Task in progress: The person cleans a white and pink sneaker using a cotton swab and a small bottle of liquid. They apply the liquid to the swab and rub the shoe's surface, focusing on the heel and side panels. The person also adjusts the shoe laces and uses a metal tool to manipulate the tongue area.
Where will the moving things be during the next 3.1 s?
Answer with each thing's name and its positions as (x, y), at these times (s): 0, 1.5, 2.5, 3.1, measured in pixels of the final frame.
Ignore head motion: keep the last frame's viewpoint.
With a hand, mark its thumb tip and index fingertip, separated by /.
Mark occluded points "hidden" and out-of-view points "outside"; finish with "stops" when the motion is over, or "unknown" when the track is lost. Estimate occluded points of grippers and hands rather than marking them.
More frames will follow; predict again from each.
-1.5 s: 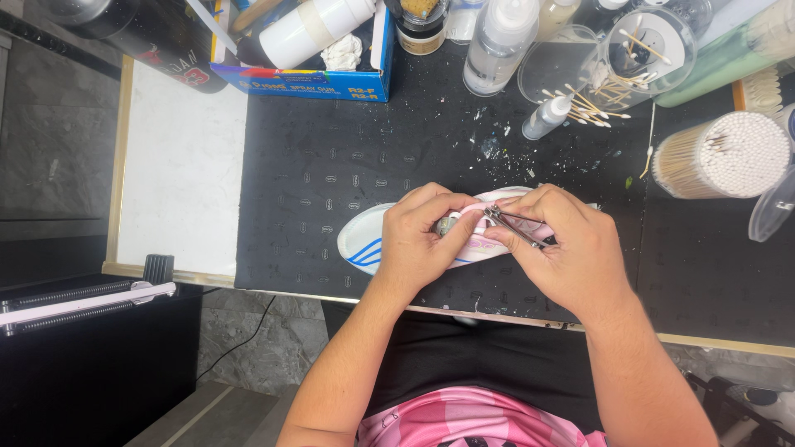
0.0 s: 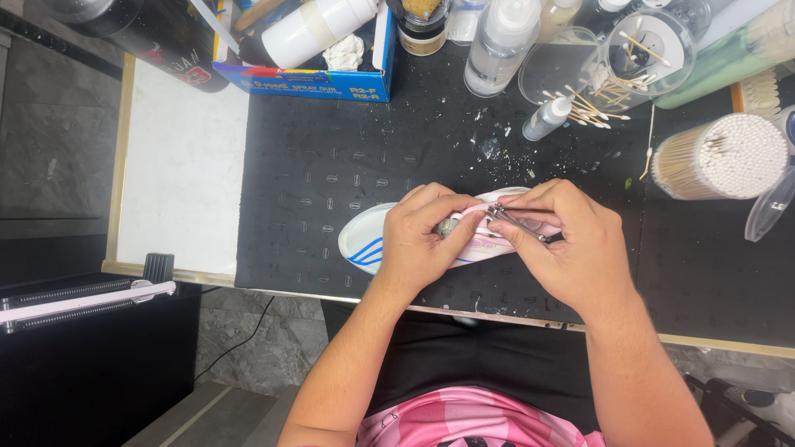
metal nail clipper: (517, 222) (516, 223) (527, 221) (632, 221)
left hand: (480, 216)/(477, 202) (480, 215)/(479, 202) (485, 216)/(483, 200) (425, 243)/(431, 223)
right hand: (496, 225)/(520, 204) (487, 234)/(518, 206) (510, 231)/(553, 198) (607, 204)/(612, 194)

